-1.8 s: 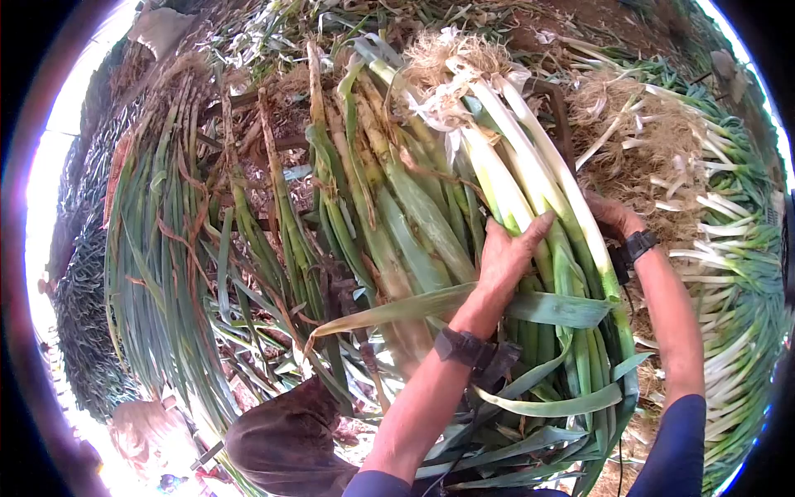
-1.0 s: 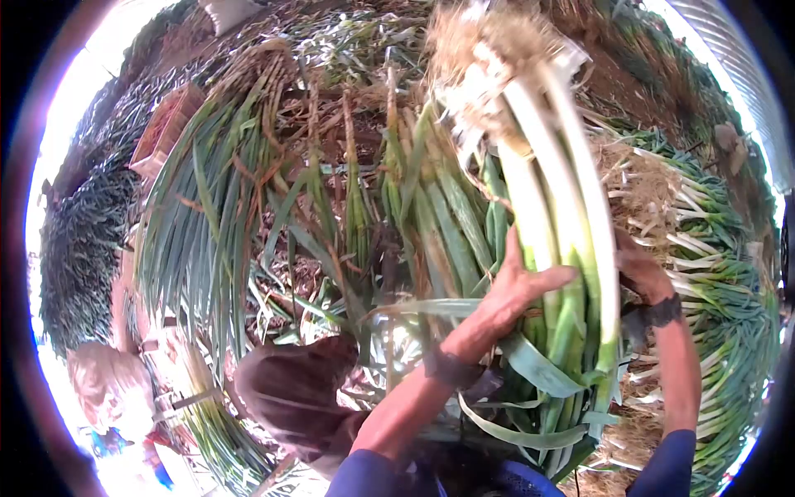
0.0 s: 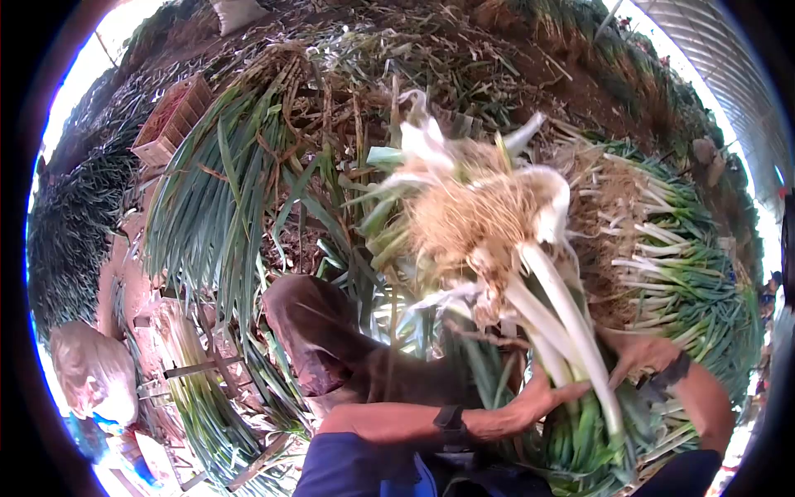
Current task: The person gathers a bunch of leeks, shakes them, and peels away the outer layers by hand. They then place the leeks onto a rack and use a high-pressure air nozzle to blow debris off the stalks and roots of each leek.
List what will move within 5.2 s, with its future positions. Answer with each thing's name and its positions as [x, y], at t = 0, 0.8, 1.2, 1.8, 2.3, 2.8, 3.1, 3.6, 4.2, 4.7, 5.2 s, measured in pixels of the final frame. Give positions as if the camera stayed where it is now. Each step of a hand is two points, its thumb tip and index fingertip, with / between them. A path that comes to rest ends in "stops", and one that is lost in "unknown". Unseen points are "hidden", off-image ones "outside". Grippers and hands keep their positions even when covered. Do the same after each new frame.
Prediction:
bunch of peeled leeks: [559, 342] [524, 400] [500, 396] [485, 413] [489, 426] [488, 427] [484, 425] [466, 425] [472, 426] [477, 445] [482, 423]
long peeled leek: hidden hidden hidden hidden hidden hidden [378, 276] [409, 301] [495, 264] [514, 266] [514, 266]
left hand: [587, 382]/[563, 347] [542, 422]/[522, 427] [410, 367]/[419, 373] [379, 305]/[399, 215] [411, 310]/[428, 244] [394, 259]/[405, 217] [274, 135]/[279, 132] [333, 212]/[332, 177] [433, 107]/[440, 89] [473, 397]/[459, 385] [427, 234]/[413, 244]
right hand: [608, 393]/[572, 326] [563, 449]/[538, 399] [556, 444]/[529, 394] [563, 459]/[527, 407] [563, 473]/[532, 423] [554, 471]/[525, 416] [555, 465]/[523, 416] [551, 455]/[513, 410] [552, 447]/[510, 405] [543, 460]/[508, 405] [544, 454]/[501, 399]

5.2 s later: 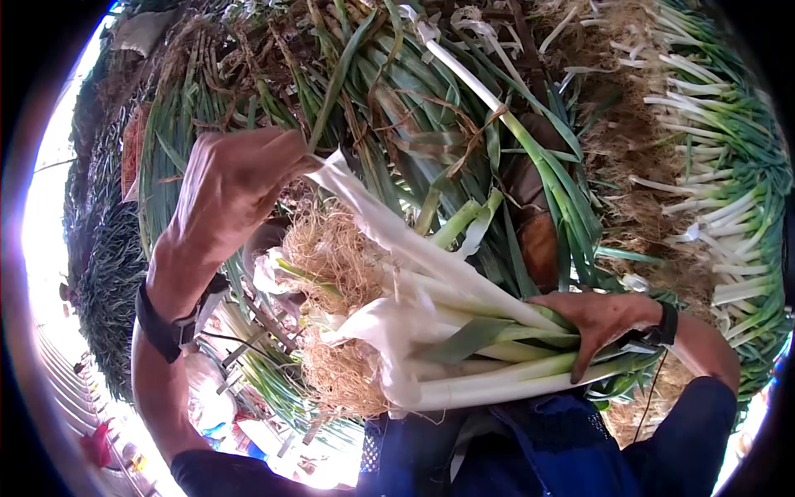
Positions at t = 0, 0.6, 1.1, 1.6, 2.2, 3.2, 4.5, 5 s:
bunch of peeled leeks: [497, 342] [484, 341] [476, 345] [492, 327] [501, 306] [513, 297] [524, 283] [499, 343]
left hand: [305, 144]/[295, 166] [313, 313]/[282, 260] [169, 217]/[167, 212] [158, 259]/[150, 252] [364, 327]/[365, 297] [157, 218]/[161, 206] [207, 262]/[207, 247] [147, 137]/[137, 123]
right hand: [575, 381]/[521, 305] [567, 388]/[521, 313] [566, 392]/[522, 315] [574, 384]/[537, 304] [580, 374]/[542, 294] [588, 363]/[552, 286] [593, 344]/[550, 282] [587, 377]/[554, 309]

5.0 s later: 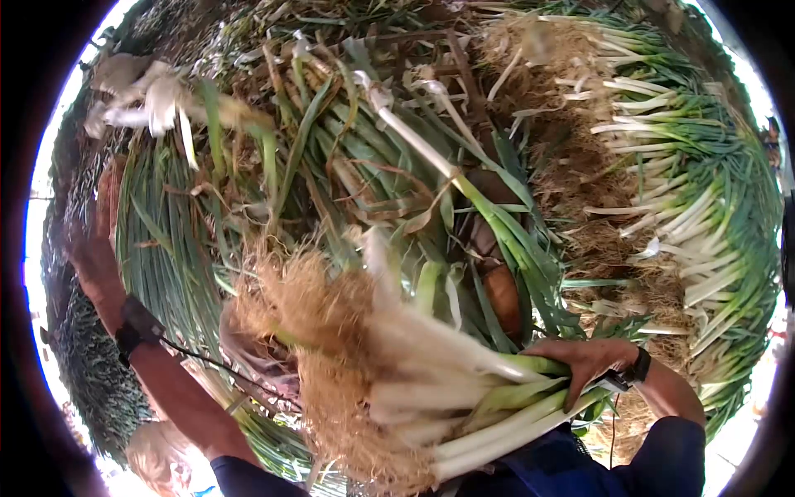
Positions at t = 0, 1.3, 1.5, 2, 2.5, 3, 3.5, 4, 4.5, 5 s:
bunch of peeled leeks: [472, 391] [477, 403] [486, 371] [506, 339] [516, 320] [509, 320] [518, 315] [512, 312] [508, 328] [478, 373]
left hand: [125, 208]/[114, 190] [308, 303]/[326, 276] [264, 250]/[275, 225] [227, 310]/[227, 287] [351, 321]/[323, 277] [352, 265]/[356, 265] [434, 325]/[420, 306] [352, 216]/[357, 221] [297, 309]/[311, 308] [420, 253]/[416, 220]
right hand: [563, 407]/[521, 352] [570, 411]/[519, 362] [569, 403]/[521, 352] [567, 380]/[523, 328] [559, 363]/[528, 328] [549, 363]/[522, 326] [546, 363]/[518, 326] [549, 362]/[521, 327] [559, 365]/[535, 329] [538, 405]/[520, 341]

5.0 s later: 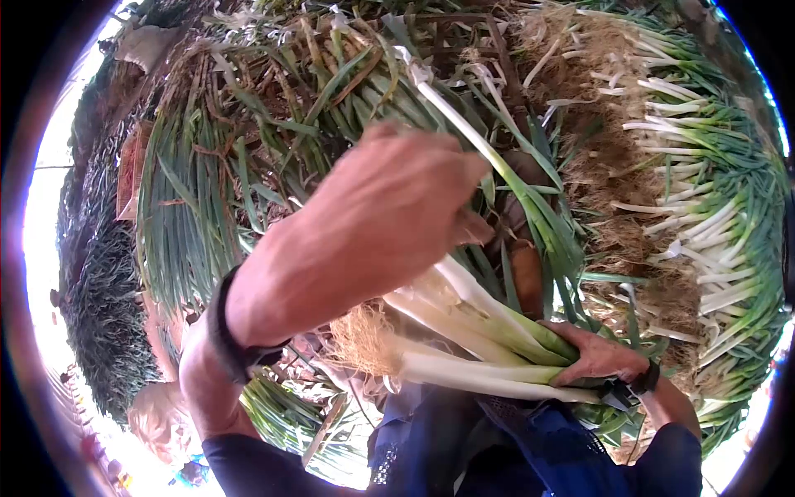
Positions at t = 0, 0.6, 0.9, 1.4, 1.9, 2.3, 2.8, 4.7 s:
bunch of peeled leeks: [497, 348] [489, 382] [490, 375] [481, 358] [504, 321] [505, 324] [538, 326] [705, 191]
left hand: [461, 210]/[459, 179] [479, 385]/[481, 351] [469, 380]/[498, 336] [427, 423]/[476, 356] [458, 397]/[474, 327] [462, 388]/[478, 321] [473, 424]/[528, 340] [493, 134]/[485, 107]
right hand: [553, 386]/[541, 320] [532, 400]/[520, 331] [531, 393]/[524, 328] [498, 407]/[475, 337] [599, 418]/[589, 394] [563, 396]/[560, 374] [590, 350]/[578, 322] [664, 198]/[678, 186]

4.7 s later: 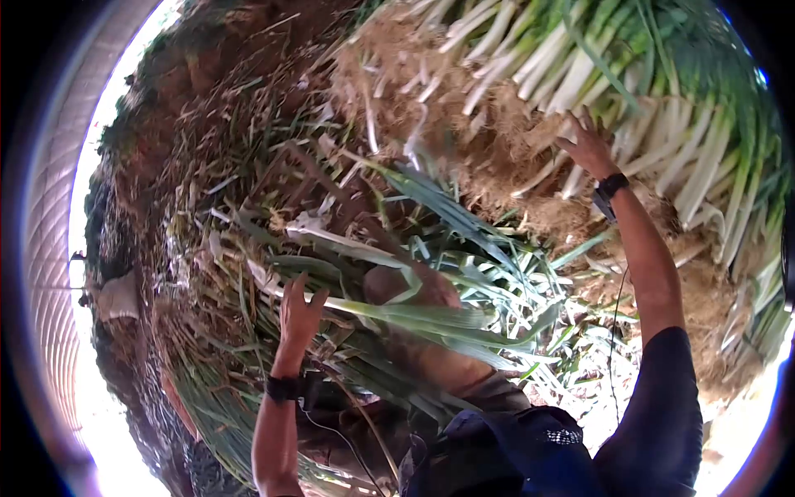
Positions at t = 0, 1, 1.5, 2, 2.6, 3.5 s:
long peeled leek: [366, 309] [354, 301] [348, 294] [360, 296] [354, 302] [332, 370]
thin leek with bushy roots: [379, 255] [379, 255] [379, 255] [379, 255] [377, 199] [319, 351]
thin leek with dark leaves: [397, 180] [379, 172] [393, 180] [388, 222] [374, 195] [314, 369]
left hand: [328, 290]/[311, 271] [296, 280]/[278, 281] [300, 274]/[280, 275] [300, 270]/[276, 269] [341, 287]/[347, 289] [359, 368]/[360, 354]
right hand: [556, 138]/[561, 109] [393, 187]/[397, 163] [410, 195]/[414, 182] [430, 249]/[429, 238] [417, 228]/[424, 222] [354, 399]/[325, 338]

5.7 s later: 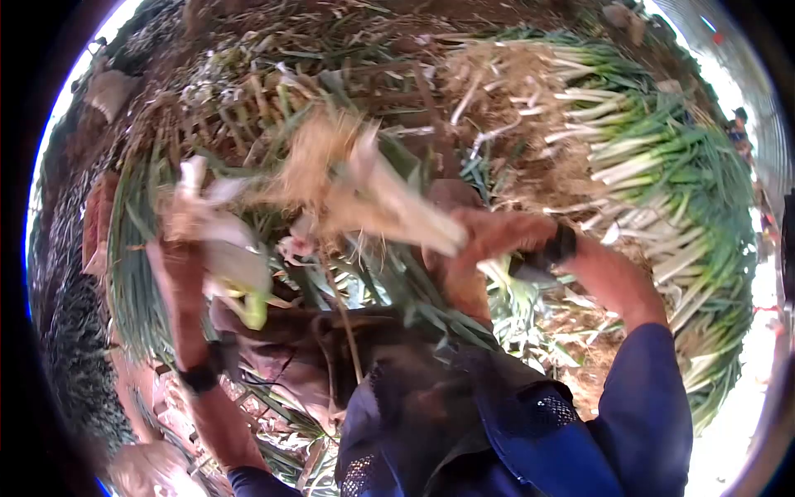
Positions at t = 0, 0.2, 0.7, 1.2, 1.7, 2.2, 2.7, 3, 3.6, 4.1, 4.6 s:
long peeled leek: [441, 236] [520, 134] [514, 92] [669, 189] [646, 189] hidden hidden hidden hidden hidden hidden
thin leek with bushy roots: [422, 234] [500, 114] [520, 103] hidden hidden hidden hidden hidden hidden hidden hidden
thin leek with dark leaves: [435, 221] [528, 110] [552, 89] hidden hidden hidden hidden hidden hidden hidden hidden
air nozzle with hose: hidden hidden hidden hidden hidden hidden hidden hidden [306, 225] [264, 247] [257, 206]
bunch of unpeeled leeks: [342, 177] [342, 177] [342, 177] [342, 177] [342, 177] [342, 177] [342, 177] [342, 177] [342, 177] [306, 197] [314, 196]
left hand: [196, 231]/[198, 221] [193, 243]/[188, 231] [292, 259]/[290, 254] [297, 272]/[298, 270] [373, 311]/[381, 304] [421, 282]/[426, 272] [442, 335]/[455, 318] [361, 313]/[381, 296] [353, 277]/[347, 287] [267, 283]/[270, 274] [271, 294]/[274, 279]
right hand: [450, 276]/[429, 259] [496, 170]/[475, 139] [497, 138]/[516, 130] [660, 220]/[667, 190] [552, 244]/[554, 223] [436, 352]/[401, 312] [443, 342]/[428, 341] [438, 339]/[408, 324] [397, 211]/[417, 171] [317, 258]/[311, 223] [374, 216]/[372, 190]

